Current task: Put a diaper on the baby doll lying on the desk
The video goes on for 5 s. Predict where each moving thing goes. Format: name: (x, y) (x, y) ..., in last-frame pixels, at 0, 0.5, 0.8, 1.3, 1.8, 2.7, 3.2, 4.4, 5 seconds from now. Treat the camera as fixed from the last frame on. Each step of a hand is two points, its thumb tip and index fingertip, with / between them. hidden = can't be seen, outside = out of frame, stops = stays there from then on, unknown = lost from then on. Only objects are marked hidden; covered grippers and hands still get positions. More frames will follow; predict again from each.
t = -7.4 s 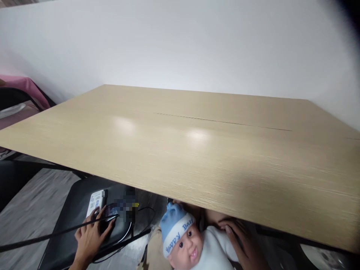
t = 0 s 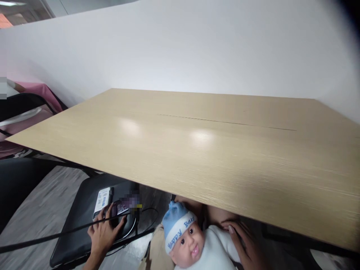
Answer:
left hand: (121, 216)/(111, 204) (122, 216)/(114, 204) (122, 216)/(118, 204) (123, 216)/(114, 205) (131, 211)/(133, 199) (123, 216)/(118, 204) (128, 213)/(130, 202) (132, 213)/(134, 200) (131, 212)/(132, 199)

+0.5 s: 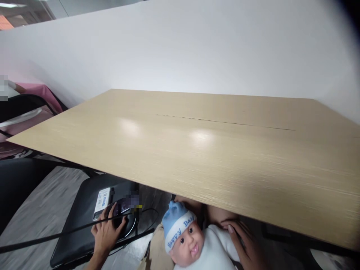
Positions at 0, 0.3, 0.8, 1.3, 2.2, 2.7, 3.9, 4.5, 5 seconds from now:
left hand: (122, 216)/(115, 204) (122, 216)/(118, 204) (123, 216)/(114, 205) (131, 211)/(133, 199) (123, 216)/(118, 204) (128, 213)/(130, 202) (132, 213)/(134, 200) (131, 212)/(132, 200) (133, 210)/(134, 199)

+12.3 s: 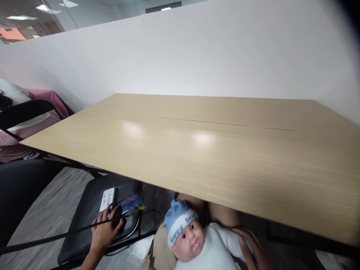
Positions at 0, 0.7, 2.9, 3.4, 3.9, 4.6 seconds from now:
left hand: (119, 218)/(117, 206) (120, 216)/(114, 202) (135, 209)/(135, 195) (121, 214)/(117, 201) (117, 217)/(116, 204) (117, 217)/(115, 203)

